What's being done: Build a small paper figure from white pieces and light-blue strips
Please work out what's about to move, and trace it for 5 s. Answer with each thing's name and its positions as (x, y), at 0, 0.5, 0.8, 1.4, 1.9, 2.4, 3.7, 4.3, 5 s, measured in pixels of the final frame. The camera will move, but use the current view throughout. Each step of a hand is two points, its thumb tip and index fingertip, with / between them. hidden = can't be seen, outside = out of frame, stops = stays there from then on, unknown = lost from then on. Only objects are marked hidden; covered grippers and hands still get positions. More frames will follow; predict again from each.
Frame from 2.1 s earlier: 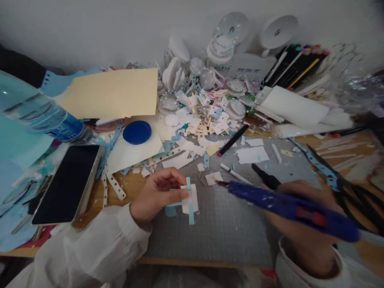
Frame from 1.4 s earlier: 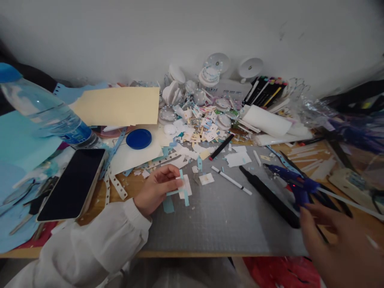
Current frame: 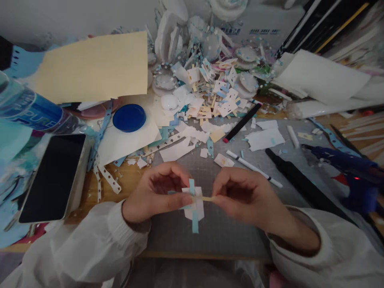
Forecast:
white paper figure with light-blue strips: (194, 203) (195, 203) (196, 202) (195, 185) (196, 188) (195, 198) (198, 183) (200, 193) (202, 189)
narrow pale-yellow paper strip: (206, 198) (205, 196) (205, 196) (203, 176) (208, 179) (204, 192) (196, 165) (189, 183) (190, 180)
left hand: (195, 200)/(188, 190) (196, 202)/(191, 191) (196, 201)/(192, 191) (190, 184)/(184, 171) (197, 190)/(194, 179) (197, 198)/(200, 190) (198, 190)/(191, 180) (187, 173)/(189, 188) (192, 176)/(191, 181)
right hand: (208, 199)/(217, 200) (207, 198)/(216, 200) (205, 199)/(214, 198) (200, 197)/(204, 181) (204, 193)/(208, 180) (200, 194)/(208, 194) (203, 189)/(207, 185) (204, 194)/(207, 189) (204, 190)/(207, 185)

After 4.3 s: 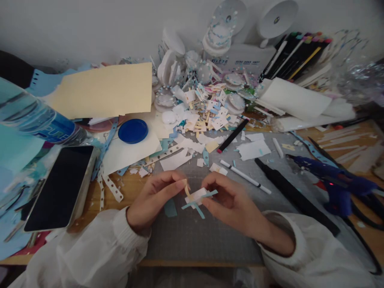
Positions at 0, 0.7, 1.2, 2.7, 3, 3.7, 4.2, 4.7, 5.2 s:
white paper figure with light-blue strips: (197, 198) (199, 194) (198, 193) (196, 194) (196, 194) (195, 195) (199, 188) (199, 192) (200, 222)
narrow pale-yellow paper strip: (187, 189) (188, 186) (187, 184) (190, 192) (189, 193) (192, 182) (194, 174) (195, 176) (209, 199)
left hand: (185, 180)/(187, 193) (190, 183)/(189, 187) (190, 182)/(186, 179) (191, 188)/(192, 189) (190, 187)/(192, 191) (195, 186)/(192, 191) (185, 186)/(190, 178) (194, 196)/(191, 191) (198, 215)/(193, 215)
right hand: (201, 199)/(203, 194) (201, 196)/(203, 191) (200, 194)/(202, 191) (200, 196)/(201, 194) (199, 196)/(200, 193) (198, 197)/(199, 191) (204, 192)/(207, 186) (210, 206)/(206, 190) (201, 203)/(209, 203)

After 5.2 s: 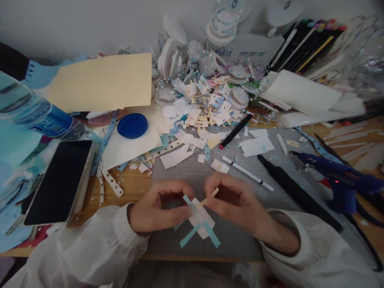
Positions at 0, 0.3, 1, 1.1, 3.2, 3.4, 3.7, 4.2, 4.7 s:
blue hot glue gun: (338, 175) (338, 175) (338, 175) (338, 175) hidden (372, 145) (269, 175) (266, 186) (267, 186)
white paper figure with light-blue strips: (201, 219) (202, 217) (198, 209) (198, 206) (187, 182) (187, 182) (190, 182) stops
narrow pale-yellow paper strip: (210, 196) (211, 196) (209, 196) (209, 194) hidden (196, 171) (203, 175) stops
left hand: (199, 211)/(194, 212) (196, 209)/(193, 209) (197, 201)/(196, 204) (196, 200)/(195, 202) (190, 185)/(188, 182) (191, 185)/(189, 182) (193, 188)/(188, 186) (192, 190)/(186, 189) (191, 192)/(187, 188)

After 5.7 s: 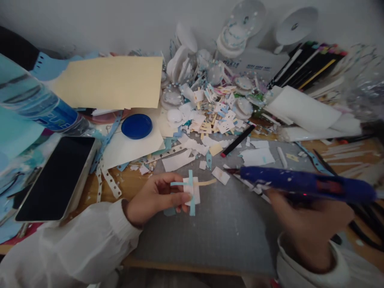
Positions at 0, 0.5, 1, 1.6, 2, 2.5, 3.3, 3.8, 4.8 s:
blue hot glue gun: (306, 186) (339, 197) stops
white paper figure with light-blue strips: (191, 191) (191, 198) (191, 203) (192, 206) (196, 202) stops
narrow pale-yellow paper strip: (206, 183) (207, 189) (208, 193) (203, 196) (206, 196) stops
left hand: (194, 198)/(188, 194) (195, 206)/(189, 201) (193, 212)/(186, 203) (197, 218)/(190, 210) (202, 212)/(195, 208) (202, 213)/(197, 209) (199, 211)/(196, 209) stops
right hand: (268, 181)/(285, 186) (326, 203)/(350, 219) (355, 270)/(354, 254) (215, 197)/(207, 194) (213, 199)/(209, 199) (210, 208)/(215, 202) (208, 203)/(212, 198) (212, 200)/(213, 191) (210, 201)/(215, 196)

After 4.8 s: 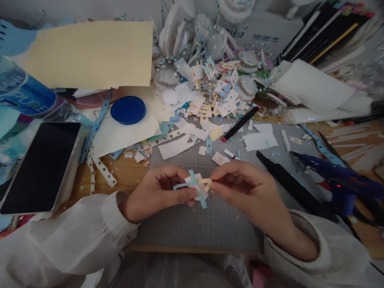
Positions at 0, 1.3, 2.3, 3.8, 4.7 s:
white paper figure with light-blue strips: (197, 187) (196, 188) (192, 181) (202, 204) (202, 221)
narrow pale-yellow paper strip: (206, 182) (206, 183) (201, 175) hidden (186, 202)
left hand: (200, 196)/(193, 194) (200, 197)/(192, 194) (195, 189)/(193, 170) (206, 227)/(212, 217) unknown
right hand: (210, 186)/(215, 181) (205, 190)/(207, 192) (242, 156)/(232, 167) (246, 180)/(243, 198) unknown

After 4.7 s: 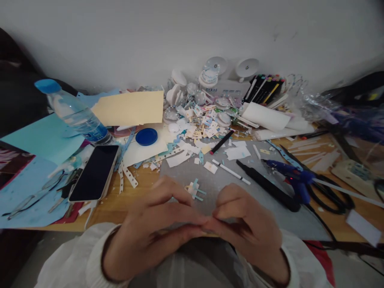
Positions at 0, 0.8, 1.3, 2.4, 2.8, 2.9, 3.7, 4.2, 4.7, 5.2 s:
left hand: (202, 228)/(206, 221) (195, 220)/(198, 228) (173, 197)/(180, 205) (153, 176)/(164, 178) (148, 187)/(152, 186) (147, 189)/(150, 190) (210, 214)/(206, 209) (206, 191)/(201, 200) (184, 171)/(190, 177) (165, 177)/(164, 179)
right hand: (204, 224)/(217, 223) (200, 229)/(217, 224) (204, 217)/(219, 217) (234, 188)/(228, 194) (232, 189)/(226, 187) (230, 188)/(226, 189) (207, 201)/(220, 215) (203, 191)/(217, 205) (206, 178)/(215, 192) (212, 170)/(212, 169)

